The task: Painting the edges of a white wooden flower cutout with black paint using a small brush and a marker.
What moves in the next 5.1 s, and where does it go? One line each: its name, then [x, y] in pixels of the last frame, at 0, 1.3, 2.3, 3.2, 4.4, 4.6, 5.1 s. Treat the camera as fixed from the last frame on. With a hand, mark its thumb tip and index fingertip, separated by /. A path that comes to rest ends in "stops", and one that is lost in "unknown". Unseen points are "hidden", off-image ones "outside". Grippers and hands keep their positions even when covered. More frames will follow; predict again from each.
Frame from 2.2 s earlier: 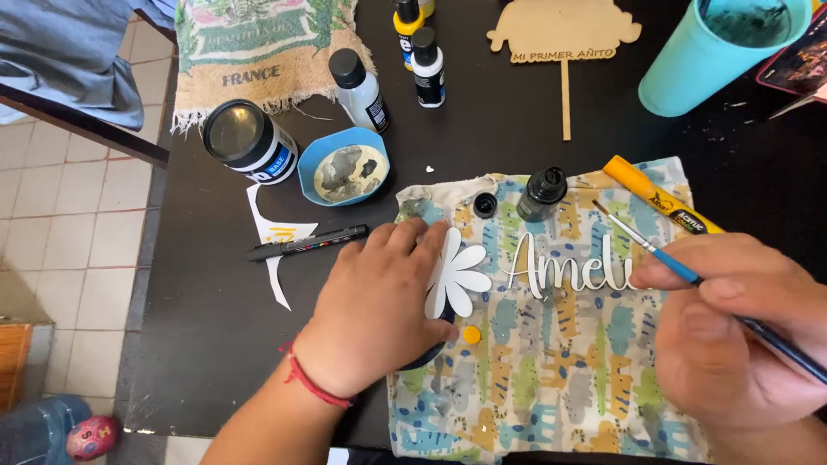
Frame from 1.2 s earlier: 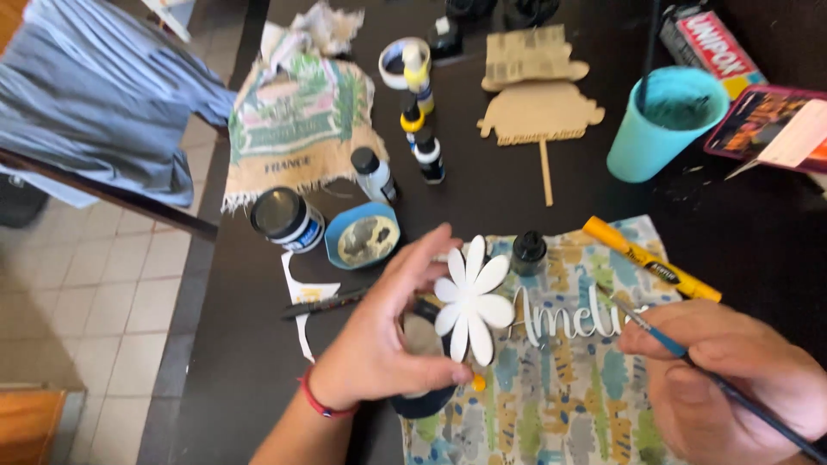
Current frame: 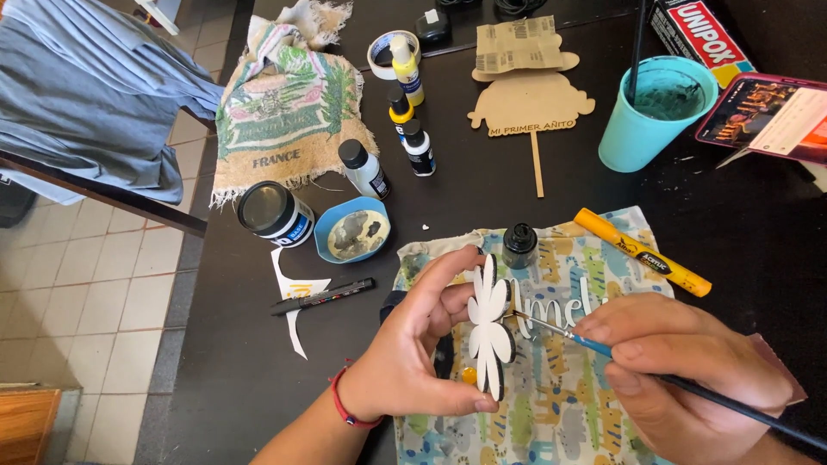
small blue and black paintbrush: [659, 373] [674, 375] [675, 376] [680, 372] [682, 388] [681, 394] [673, 394]
right hand: [610, 371]/[613, 346] [625, 385]/[630, 384] [620, 379]/[624, 371] [630, 377]/[642, 369] [622, 390]/[625, 381] [610, 389]/[617, 384] [612, 391]/[620, 386]

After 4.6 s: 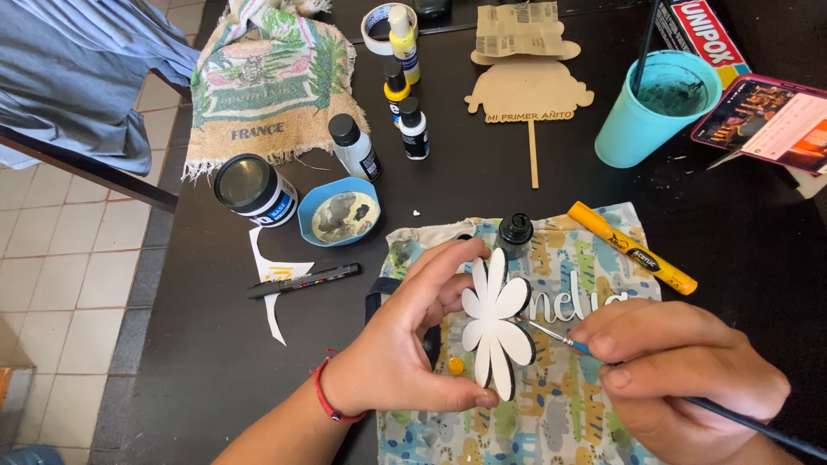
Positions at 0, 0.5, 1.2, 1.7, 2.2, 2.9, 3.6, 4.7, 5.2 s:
white wooden flower cutout: [494, 320] [493, 321] [490, 320] [489, 320] [488, 322] [485, 328] [474, 319] [492, 324] [494, 322]
small blue and black paintbrush: [678, 391] [670, 392] [664, 397] [656, 406] [656, 401] [654, 397] [703, 329] [662, 401] [669, 401]
left hand: [492, 401]/[484, 248] [488, 399]/[483, 245] [485, 396]/[479, 245] [486, 397]/[480, 247] [484, 396]/[479, 246] [479, 403]/[475, 249] [490, 369]/[430, 255] [492, 402]/[479, 245] [492, 403]/[480, 244]
right hand: [606, 384]/[613, 380] [608, 386]/[617, 382] [614, 414]/[625, 393] [593, 413]/[604, 390] [601, 412]/[611, 393] [600, 404]/[611, 394] [675, 342]/[683, 322] [585, 394]/[608, 382] [599, 396]/[629, 381]

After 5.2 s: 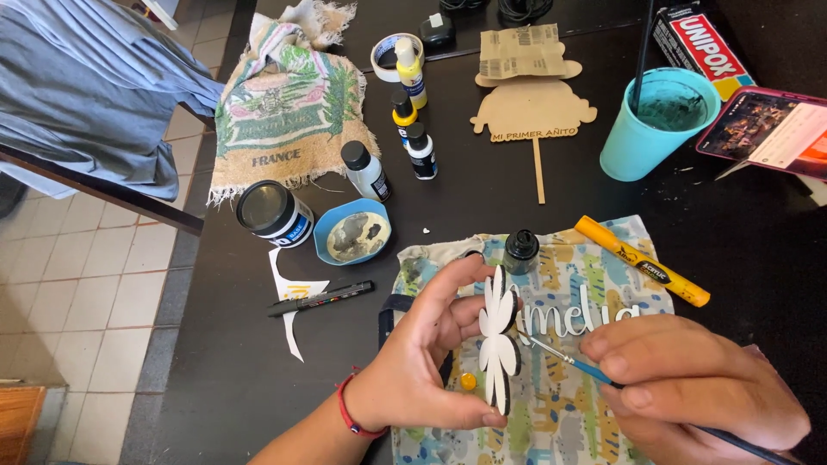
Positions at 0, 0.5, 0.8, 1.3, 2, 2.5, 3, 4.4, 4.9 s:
white wooden flower cutout: [498, 337] [499, 339] [500, 340] [508, 344] [514, 346] [516, 347] [516, 348] [514, 331] [508, 318]
small blue and black paintbrush: [672, 413] [677, 407] [684, 412] [695, 390] [706, 372] [707, 368] [704, 380] [762, 329] [751, 265]
left hand: [497, 416]/[483, 262] [499, 416]/[488, 265] [499, 417]/[489, 265] [507, 418]/[496, 270] [512, 418]/[502, 275] [513, 415]/[503, 274] [517, 416]/[507, 277] [504, 370]/[494, 282] [488, 344]/[485, 277]
right hand: [605, 409]/[631, 393] [612, 391]/[639, 386] [614, 400]/[641, 391] [632, 377]/[659, 364] [655, 373]/[664, 359] [648, 367]/[661, 352] [649, 383]/[666, 364] [710, 332]/[720, 312] [735, 269]/[734, 248]

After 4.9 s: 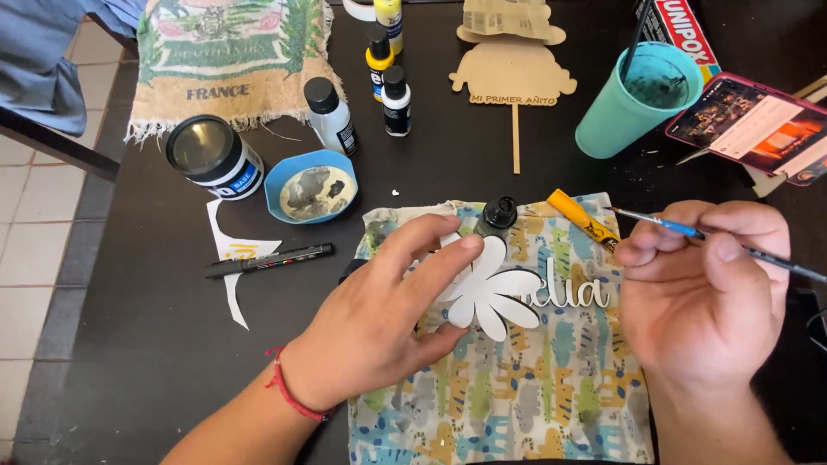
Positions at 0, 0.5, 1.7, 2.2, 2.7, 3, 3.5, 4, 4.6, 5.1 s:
white wooden flower cutout: [483, 288] [486, 302] [490, 325] [491, 324] [492, 328] stops
small blue and black paintbrush: [730, 244] [719, 279] [647, 278] [646, 276] [646, 277] [646, 275] [646, 274] [645, 278] [646, 287] [642, 288]
left hand: [457, 315]/[467, 242] [447, 293]/[458, 303] [448, 286]/[480, 365] [451, 287]/[487, 360] [451, 290]/[488, 361] [454, 294]/[492, 360] stops
right hand: [716, 247]/[714, 226] [718, 296]/[696, 271] [602, 305]/[593, 286] [595, 305]/[587, 286] [595, 308]/[589, 289] [598, 304]/[591, 288] [594, 303]/[586, 285] [597, 307]/[588, 289] [609, 311]/[601, 292] [597, 310]/[587, 293]

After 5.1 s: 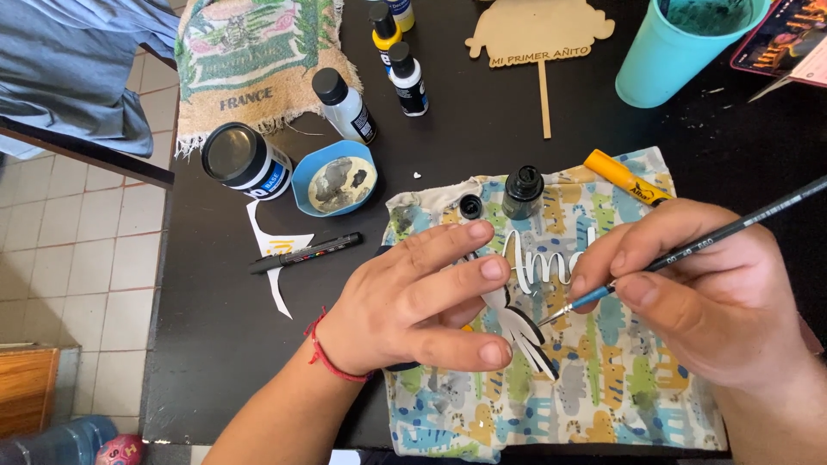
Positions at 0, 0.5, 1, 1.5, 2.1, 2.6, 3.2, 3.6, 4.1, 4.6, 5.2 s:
white wooden flower cutout: [509, 314] [504, 310] [503, 310] [502, 307] [503, 305] [500, 300] [505, 298] stops
small blue and black paintbrush: [680, 256] [690, 265] [692, 265] [693, 271] [701, 287] [701, 291] [724, 288] [730, 294] [731, 298] [726, 297] [735, 309]
left hand: [471, 281]/[502, 344] [465, 278]/[493, 339] [463, 276]/[491, 337] [459, 272]/[489, 330] [465, 280]/[489, 325] [471, 284]/[484, 318] [472, 275]/[488, 307] [478, 280]/[487, 301] stops
right hand: [626, 284]/[615, 265] [637, 301]/[630, 281] [639, 301]/[635, 284] [645, 302]/[648, 282] [659, 319]/[650, 298] [659, 316]/[658, 294] [661, 322]/[656, 303] [665, 326]/[655, 308] [664, 328]/[663, 309] [669, 322]/[665, 299] [675, 333]/[674, 315]

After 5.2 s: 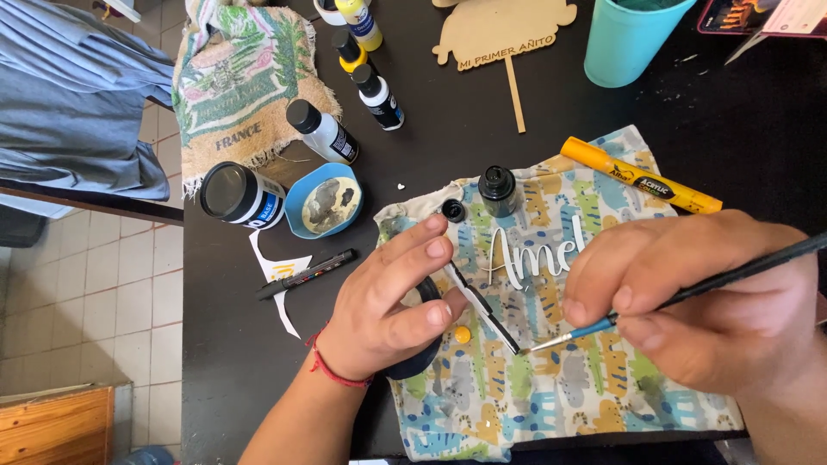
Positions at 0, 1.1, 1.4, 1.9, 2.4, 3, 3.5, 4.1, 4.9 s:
white wooden flower cutout: [477, 301] [478, 301] [477, 301] [466, 302] [355, 255] [332, 259] [336, 264] [346, 256] [451, 286]
small blue and black paintbrush: [678, 293] [670, 280] [674, 278] [672, 251] [641, 234] [525, 229] [519, 225] [586, 224] [683, 237]
left hand: [460, 289]/[444, 307] [460, 289]/[446, 310] [459, 288]/[446, 312] [484, 325]/[409, 272] [411, 300]/[269, 192] [393, 299]/[235, 204] [390, 304]/[233, 208] [389, 296]/[252, 198] [456, 320]/[421, 222]
right hand: [625, 324]/[620, 306] [608, 307]/[604, 285] [616, 308]/[615, 286] [639, 267]/[641, 242] [546, 231]/[544, 221] [462, 222]/[468, 210] [461, 218]/[468, 209] [492, 212]/[497, 209] [628, 261]/[621, 236]

